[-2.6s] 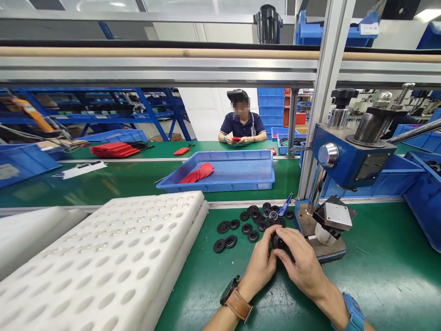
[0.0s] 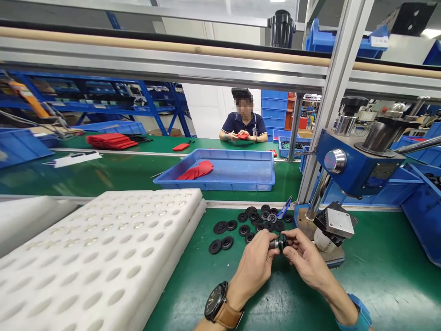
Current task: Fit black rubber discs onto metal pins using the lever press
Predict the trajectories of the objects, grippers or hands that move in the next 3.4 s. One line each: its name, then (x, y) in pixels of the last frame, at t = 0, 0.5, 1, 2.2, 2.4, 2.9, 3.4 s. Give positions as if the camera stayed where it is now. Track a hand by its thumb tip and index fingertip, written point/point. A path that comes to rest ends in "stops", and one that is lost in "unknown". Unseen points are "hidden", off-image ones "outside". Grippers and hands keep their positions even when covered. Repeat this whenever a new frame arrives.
black rubber disc and metal pin assembly: (280, 243) (279, 244) (279, 246) (288, 260) (291, 265) (293, 265) (292, 261)
left hand: (274, 246)/(279, 242) (273, 246)/(279, 243) (277, 249)/(284, 240) (289, 262)/(291, 262) (292, 268)/(295, 264) (290, 271)/(295, 268) (287, 266)/(291, 259)
right hand: (285, 248)/(281, 238) (285, 248)/(282, 238) (279, 258)/(280, 240) (298, 243)/(278, 234) (300, 241)/(276, 240) (300, 244)/(278, 243) (303, 240)/(283, 230)

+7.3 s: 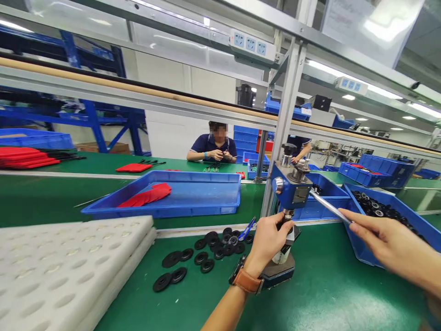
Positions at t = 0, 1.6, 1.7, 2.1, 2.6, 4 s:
press lever with red knob: (331, 208) hidden (330, 212) (327, 215) stops

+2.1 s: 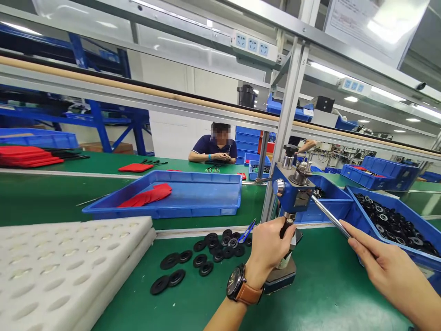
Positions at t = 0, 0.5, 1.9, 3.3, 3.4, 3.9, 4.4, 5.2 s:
black rubber disc and metal pin assembly: (286, 225) (287, 225) (286, 225) (238, 266) (238, 270) (242, 272) (243, 274) (255, 277)
press lever with red knob: (332, 218) (332, 217) (330, 220) (338, 173) stops
left hand: (292, 224)/(288, 232) (292, 224)/(288, 233) (293, 225)/(288, 234) (236, 258)/(234, 270) (238, 260)/(235, 273) (243, 264)/(240, 272) (243, 265)/(240, 273) (251, 265)/(250, 268)
right hand: (349, 243)/(340, 225) (351, 238)/(338, 222) (346, 243)/(335, 228) (249, 287)/(250, 257) (250, 290)/(252, 258) (253, 289)/(251, 264) (251, 288)/(252, 258) (247, 290)/(252, 263)

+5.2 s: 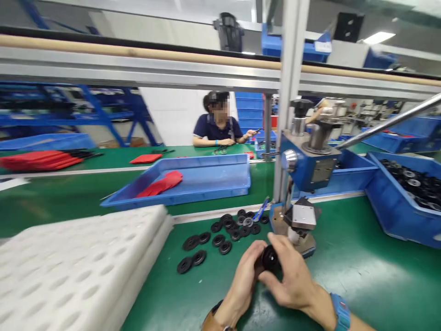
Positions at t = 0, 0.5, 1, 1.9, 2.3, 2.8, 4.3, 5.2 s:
black rubber disc and metal pin assembly: (269, 258) outside hidden hidden hidden hidden hidden hidden
metal pin with dark sleeve: hidden hidden hidden hidden hidden hidden (86, 250) (201, 317)
left hand: (264, 247)/(264, 249) (252, 238)/(257, 242) (227, 231)/(235, 235) (70, 309)/(77, 289) outside outside (29, 268)/(37, 268) (124, 300)/(124, 298)
right hand: (263, 272)/(264, 246) outside unknown

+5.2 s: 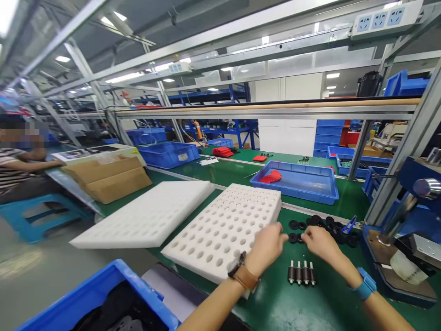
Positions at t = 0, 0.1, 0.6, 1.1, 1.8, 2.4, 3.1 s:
metal pin with dark sleeve: hidden hidden hidden (226, 202) (244, 207) (287, 274) hidden
metal pin with dark sleeve: hidden hidden hidden hidden (262, 182) (321, 273) hidden
left hand: (280, 233)/(278, 232) (256, 214)/(255, 213) (228, 205)/(229, 208) (226, 199)/(226, 201) (244, 202)/(244, 205) (290, 260)/(290, 263) (211, 204)/(213, 205)
right hand: (302, 234)/(304, 239) (290, 218)/(292, 218) (269, 201)/(271, 196) (269, 199)/(271, 193) (264, 187)/(266, 186) (318, 256)/(325, 266) (221, 207)/(225, 202)

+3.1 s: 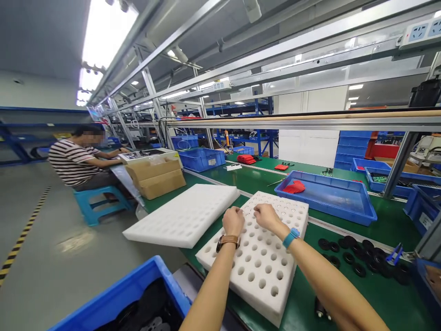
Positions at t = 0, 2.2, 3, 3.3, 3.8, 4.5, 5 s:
metal pin with dark sleeve: hidden (321, 300) (321, 300) (321, 300) (322, 298) (344, 298) (344, 298)
metal pin with dark sleeve: hidden (242, 209) (342, 307) (358, 310) (397, 317) stops
metal pin with dark sleeve: hidden (296, 211) (384, 317) (383, 320) (382, 325) hidden hidden
left hand: (240, 210)/(241, 211) (235, 206)/(237, 206) (322, 287)/(320, 286) (376, 300)/(371, 323) (374, 330)/(354, 290) outside outside
right hand: (251, 215)/(254, 209) (300, 206)/(297, 213) (371, 285)/(371, 284) (361, 271)/(360, 261) (362, 280)/(370, 300) (358, 252)/(359, 247) (366, 262)/(367, 255)

